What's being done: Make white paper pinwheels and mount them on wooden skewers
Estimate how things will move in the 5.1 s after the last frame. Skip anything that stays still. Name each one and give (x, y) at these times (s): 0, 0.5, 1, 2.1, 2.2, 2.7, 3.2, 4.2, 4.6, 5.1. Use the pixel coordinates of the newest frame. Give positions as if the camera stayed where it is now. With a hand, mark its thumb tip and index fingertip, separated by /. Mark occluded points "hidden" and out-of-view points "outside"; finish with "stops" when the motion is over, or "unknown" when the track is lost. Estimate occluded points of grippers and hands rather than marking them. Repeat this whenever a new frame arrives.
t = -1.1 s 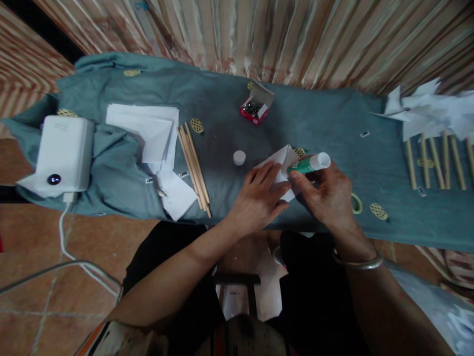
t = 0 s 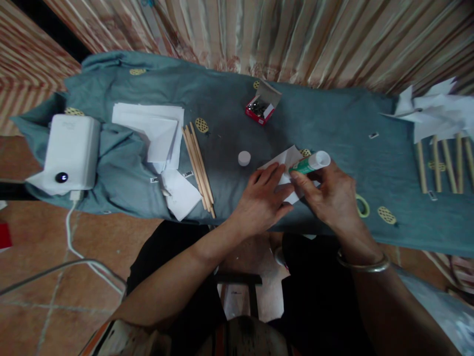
green and white glue stick: (309, 163) (306, 166) (310, 170) (310, 161) (309, 161) (305, 165) (356, 151) (316, 167) (310, 171) (308, 172)
white glue stick cap: (244, 158) (244, 158) (244, 158) (244, 158) (244, 158) (244, 158) (244, 158) (270, 166) (274, 169) (275, 170)
white paper square for a pinwheel: (288, 174) (287, 174) (288, 175) (288, 175) (288, 175) (287, 175) (292, 176) (293, 183) stops
left hand: (294, 209)/(292, 189) (293, 208)/(291, 190) (294, 208)/(293, 189) (293, 208)/(294, 188) (293, 208)/(294, 188) (293, 209)/(293, 188) (291, 208)/(293, 188) (275, 174)/(270, 162) (280, 177)/(275, 164) (279, 180)/(275, 166)
right hand: (292, 172)/(298, 169) (290, 176)/(296, 169) (293, 178)/(299, 174) (294, 170)/(300, 169) (293, 170)/(298, 169) (292, 176)/(296, 168) (332, 155)/(337, 154) (319, 166)/(318, 167) (315, 170)/(315, 165) (311, 171)/(314, 166)

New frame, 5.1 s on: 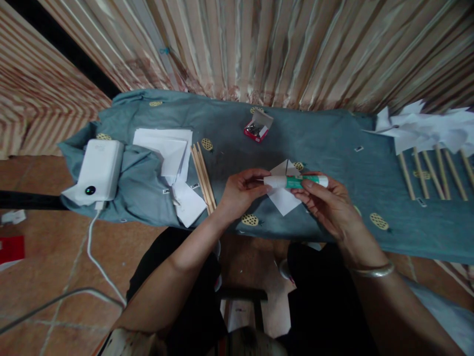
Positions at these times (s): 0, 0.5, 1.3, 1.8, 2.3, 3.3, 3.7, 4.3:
green and white glue stick: (301, 182) (295, 185) (256, 169) stops
white glue stick cap: (270, 181) (271, 186) (239, 175) stops
white paper square for a pinwheel: (284, 192) (284, 192) (288, 186) (290, 187) (291, 197) (291, 200) (289, 199) (287, 199)
left hand: (275, 189)/(271, 177) (278, 195)/(276, 182) (272, 199)/(276, 194) (281, 201)/(278, 200) (284, 217)/(288, 209) (286, 214)/(288, 214) stops
right hand: (301, 181)/(305, 177) (293, 185)/(295, 183) (304, 201)/(296, 196) (304, 207)/(295, 199) (295, 211)/(293, 211) stops

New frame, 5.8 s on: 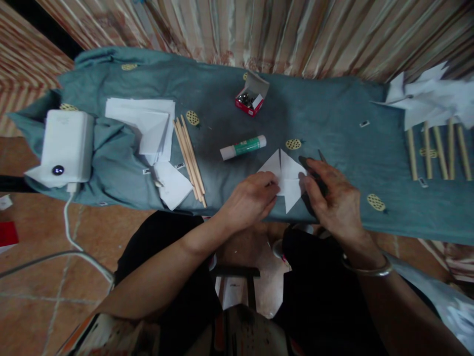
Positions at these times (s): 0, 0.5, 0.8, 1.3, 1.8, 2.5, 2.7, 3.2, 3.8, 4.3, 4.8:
left hand: (276, 196)/(278, 196) (282, 204)/(275, 197) (281, 201)/(269, 205) (271, 204)/(265, 205) (274, 211)/(285, 199) (276, 210)/(277, 207) stops
right hand: (306, 179)/(303, 162) (307, 188)/(301, 179) (310, 190)/(300, 182) (293, 205)/(288, 195) (286, 195)/(284, 194) (288, 197)/(285, 199) (287, 196)/(285, 198) stops

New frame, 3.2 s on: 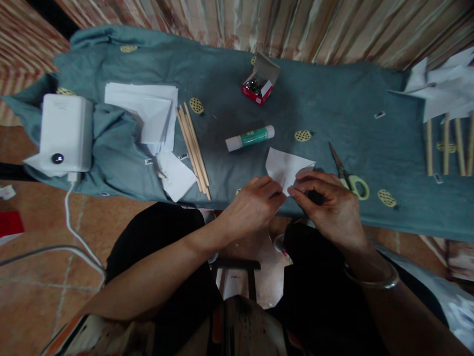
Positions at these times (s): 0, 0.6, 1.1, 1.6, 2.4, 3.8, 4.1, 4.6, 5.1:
left hand: (283, 203)/(280, 203) (282, 202)/(281, 201) (282, 200)/(280, 201) (282, 200)/(279, 202) (280, 203)/(279, 200) (285, 195)/(276, 197) (284, 195)/(276, 198) (274, 198)/(272, 201) (277, 207)/(275, 204)
right hand: (293, 190)/(293, 192) (292, 189)/(292, 192) (291, 190)/(291, 191) (290, 189)/(290, 190) (294, 194)/(278, 183) (311, 177)/(307, 171) (310, 197)/(300, 180) (299, 206)/(293, 197) (293, 207)/(286, 201)

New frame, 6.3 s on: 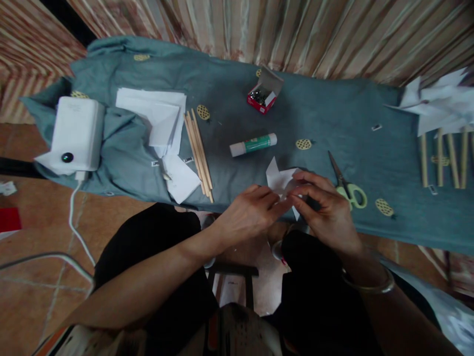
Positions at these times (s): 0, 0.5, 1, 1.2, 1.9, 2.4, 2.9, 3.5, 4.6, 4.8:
left hand: (280, 213)/(289, 202) (279, 213)/(282, 210) (277, 212)/(283, 208) (279, 212)/(283, 209) (279, 212)/(283, 209) (281, 211)/(284, 209) (279, 212)/(282, 210) (280, 207)/(281, 206) (289, 211)/(282, 203) (285, 206)/(275, 204)
right hand: (292, 196)/(288, 197) (289, 195)/(287, 194) (290, 197)/(288, 197) (290, 197)/(288, 197) (289, 198)/(286, 196) (290, 198)/(282, 189) (294, 201)/(280, 190) (302, 198)/(287, 185) (308, 187)/(308, 193) (306, 188)/(306, 195)

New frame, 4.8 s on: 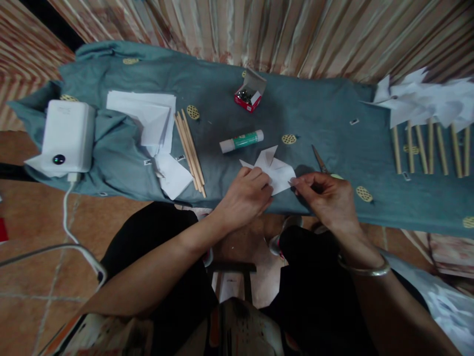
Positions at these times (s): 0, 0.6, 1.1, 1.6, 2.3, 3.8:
left hand: (274, 197)/(265, 196) (262, 196)/(255, 201) (260, 196)/(255, 200) (267, 202)/(267, 197) (269, 205)/(271, 201) (268, 203)/(270, 202)
right hand: (292, 180)/(293, 187) (301, 193)/(282, 186) (291, 195)/(282, 186) (281, 189)/(278, 188) (274, 186)/(273, 187) (273, 187)/(269, 184)

